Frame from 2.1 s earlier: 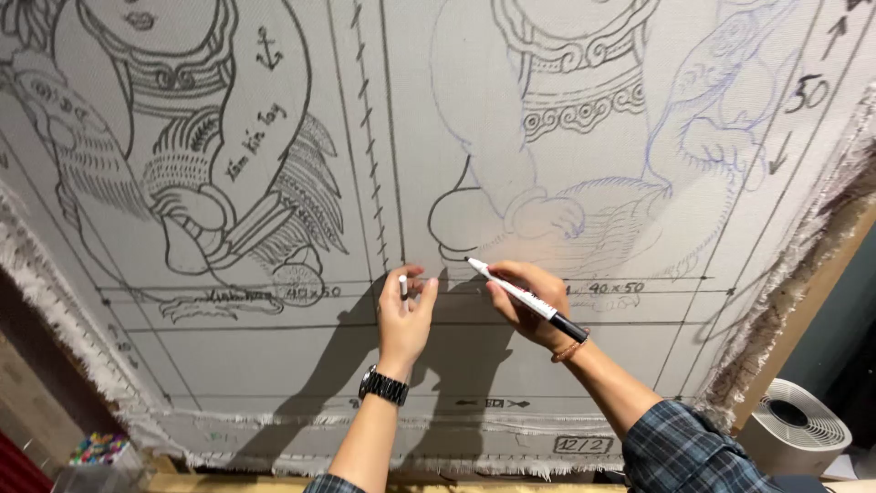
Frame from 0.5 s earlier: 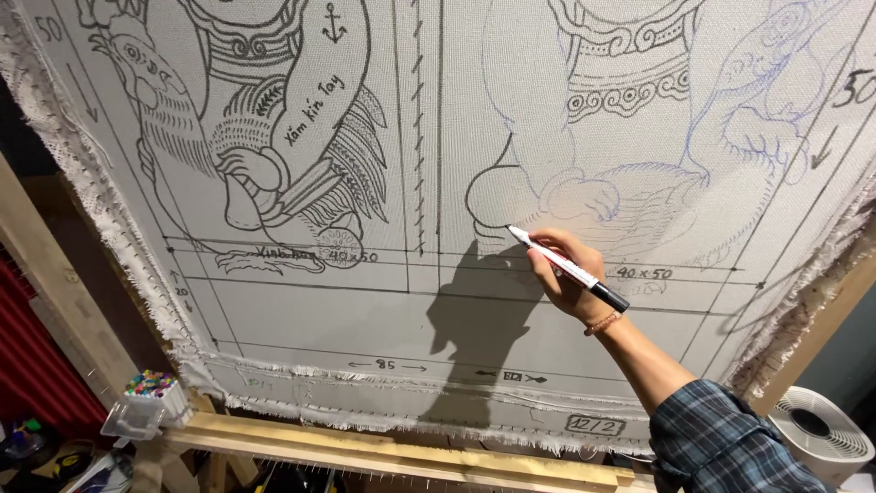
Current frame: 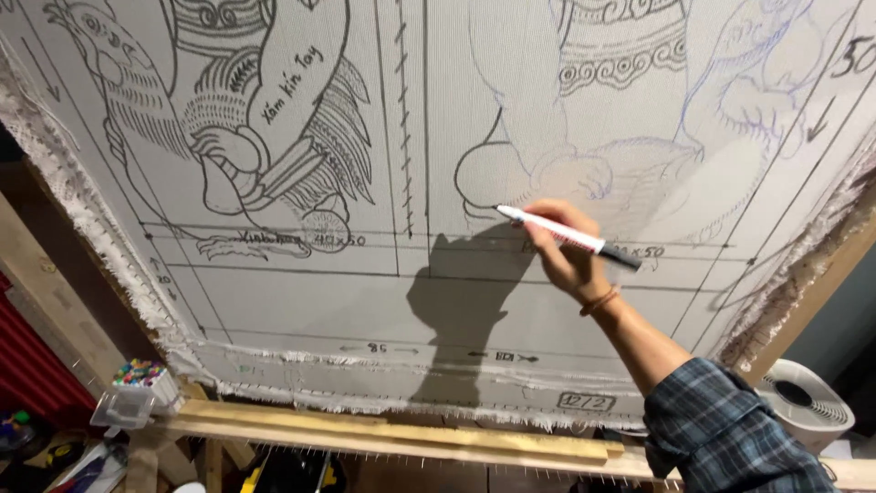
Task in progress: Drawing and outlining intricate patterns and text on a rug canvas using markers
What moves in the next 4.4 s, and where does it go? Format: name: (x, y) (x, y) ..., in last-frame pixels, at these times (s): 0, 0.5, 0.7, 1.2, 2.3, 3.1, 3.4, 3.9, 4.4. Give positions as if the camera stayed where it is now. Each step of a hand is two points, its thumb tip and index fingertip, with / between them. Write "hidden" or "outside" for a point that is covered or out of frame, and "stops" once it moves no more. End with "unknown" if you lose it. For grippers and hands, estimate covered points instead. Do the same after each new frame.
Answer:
thick white marker with red label and black end: (568, 236) (634, 197) (651, 197) (663, 225) (567, 262) (545, 251) (538, 279) (509, 291) (511, 287)
thin white pen with black band: hidden hidden (220, 80) (426, 261) (429, 252) (425, 258) stops
right hand: (530, 222)/(525, 210) (602, 176)/(587, 178) (628, 175)/(613, 179) (676, 203)/(652, 181) (526, 250)/(529, 230) (506, 240)/(505, 224) (503, 261)/(504, 247) (484, 271)/(491, 256) (484, 266)/(490, 251)

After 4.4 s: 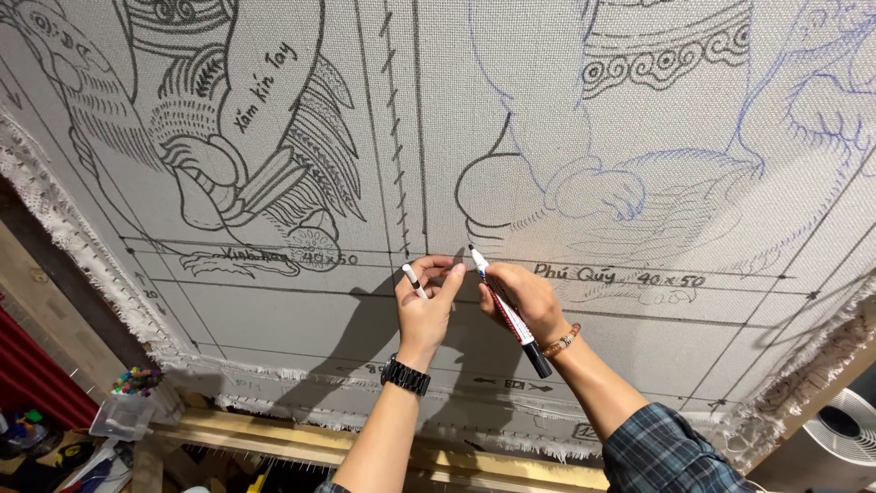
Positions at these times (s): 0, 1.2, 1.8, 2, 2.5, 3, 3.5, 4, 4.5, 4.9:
thick white marker with red label and black end: (511, 312) (501, 301) (501, 304) (501, 304) (508, 310) (515, 311) (521, 312) (529, 313) (535, 328) (516, 319)
right hand: (481, 287)/(487, 272) (473, 276)/(484, 261) (474, 278)/(484, 263) (475, 279)/(486, 264) (478, 283)/(488, 268) (484, 283)/(495, 269) (493, 281)/(502, 269) (506, 279)/(514, 270) (505, 301)/(513, 286) (488, 295)/(495, 279)

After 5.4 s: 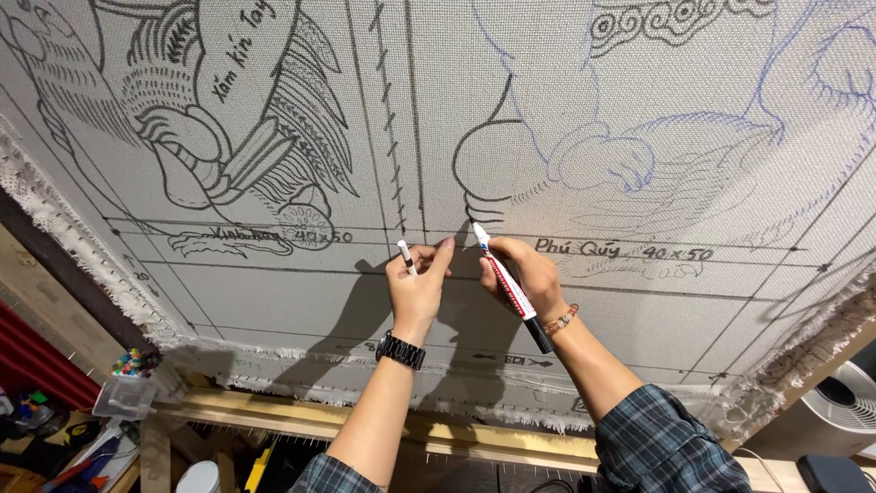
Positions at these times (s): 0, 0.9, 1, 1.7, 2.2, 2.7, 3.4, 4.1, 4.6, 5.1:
thick white marker with red label and black end: (509, 288) (516, 290) (518, 291) (533, 291) (553, 306) (517, 310) (510, 296) (514, 299) (522, 300) (529, 299)
right hand: (482, 261)/(490, 244) (484, 262)/(490, 247) (486, 263)/(492, 247) (504, 260)/(511, 250) (522, 274)/(529, 260) (490, 282)/(498, 267) (483, 269)/(491, 253) (488, 270)/(495, 256) (496, 270)/(504, 257) (506, 268)/(513, 257)

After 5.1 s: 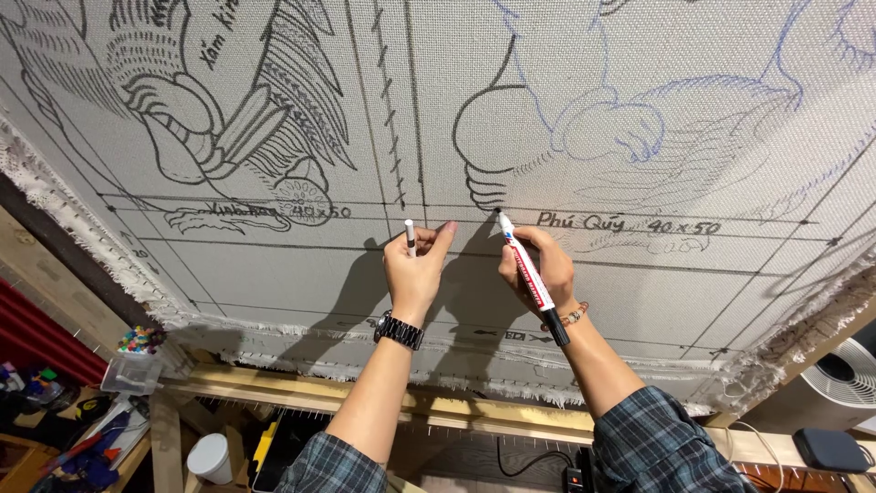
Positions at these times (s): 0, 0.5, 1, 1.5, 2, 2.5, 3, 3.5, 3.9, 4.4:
thick white marker with red label and black end: (531, 277) (549, 295) (519, 287) (515, 282) (518, 284) (526, 285) (537, 284) (540, 307) (526, 296) (523, 287)
right hand: (508, 245)/(516, 235) (523, 263)/(533, 251) (495, 259)/(503, 245) (491, 253)/(499, 238) (494, 254)/(500, 240) (502, 255)/(508, 243) (515, 253)/(524, 242) (514, 281)/(521, 267) (499, 270)/(509, 254) (498, 260)/(507, 247)

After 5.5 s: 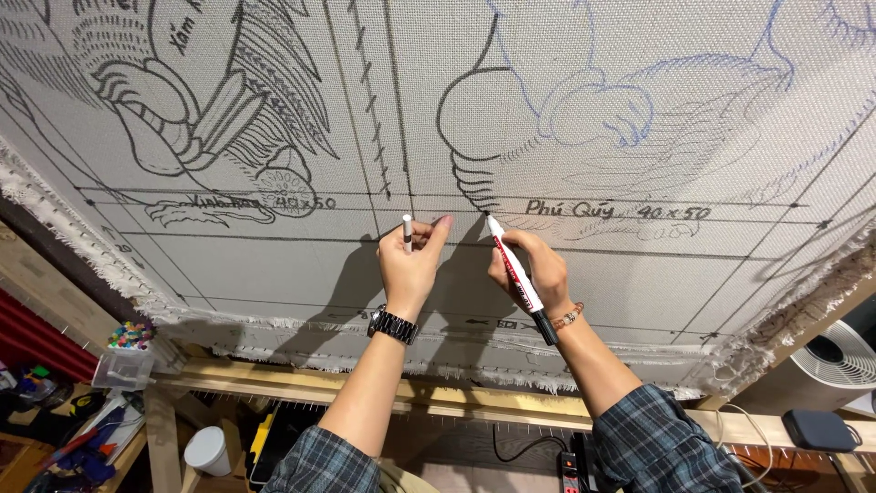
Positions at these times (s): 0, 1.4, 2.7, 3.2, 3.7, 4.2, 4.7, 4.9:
thick white marker with red label and black end: (520, 278) (522, 285) (534, 283) (545, 295) (529, 289) (529, 288) (537, 288) (541, 290)
thin white pen with black band: (408, 233) (413, 242) (411, 238) (413, 246) stops
right hand: (497, 248)/(504, 237) (496, 257)/(507, 245) (511, 253)/(520, 244) (522, 264)/(534, 253) (506, 262)/(516, 250) (506, 258)/(515, 248) (514, 259)/(524, 249) (518, 259)/(528, 249)

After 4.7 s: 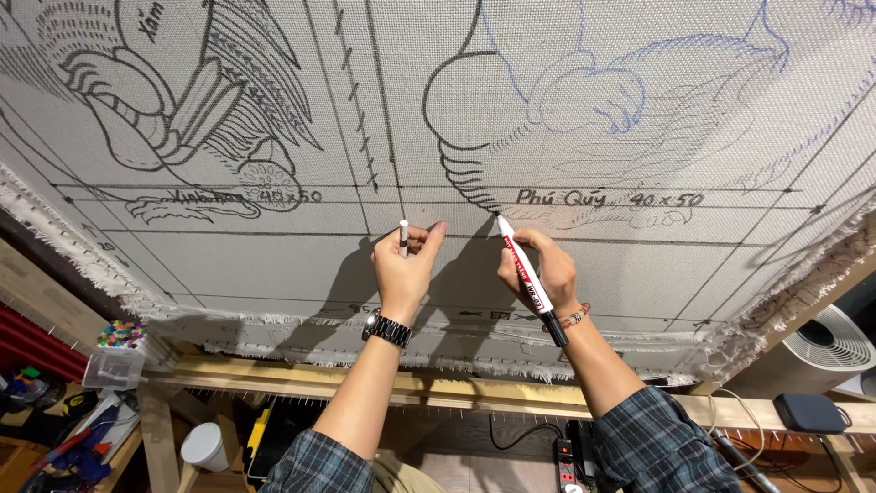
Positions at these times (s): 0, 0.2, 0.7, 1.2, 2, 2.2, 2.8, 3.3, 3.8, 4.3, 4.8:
thick white marker with red label and black end: (530, 278) (533, 279) (538, 279) (533, 287) (533, 283) (535, 283) (542, 282) (545, 294) (569, 290) (568, 279) (561, 273)
thin white pen with black band: (404, 238) (404, 239) (403, 239) (403, 242) (404, 240) (403, 239) (403, 239) (408, 246) (425, 251) stops
left hand: (442, 228)/(434, 244) (443, 228)/(435, 244) (443, 227)/(434, 244) (443, 229)/(435, 245) (443, 228)/(434, 244) (443, 228)/(435, 245) (443, 227)/(435, 245) (444, 234)/(438, 251) (457, 241)/(447, 256) stops
right hand: (506, 249)/(515, 239) (510, 249)/(520, 239) (519, 247)/(532, 237) (511, 259)/(522, 246) (509, 253)/(520, 242) (514, 254)/(523, 243) (521, 250)/(533, 240) (522, 264)/(535, 251) (528, 263)/(535, 251) (530, 256)/(533, 243) (525, 252)/(529, 238)

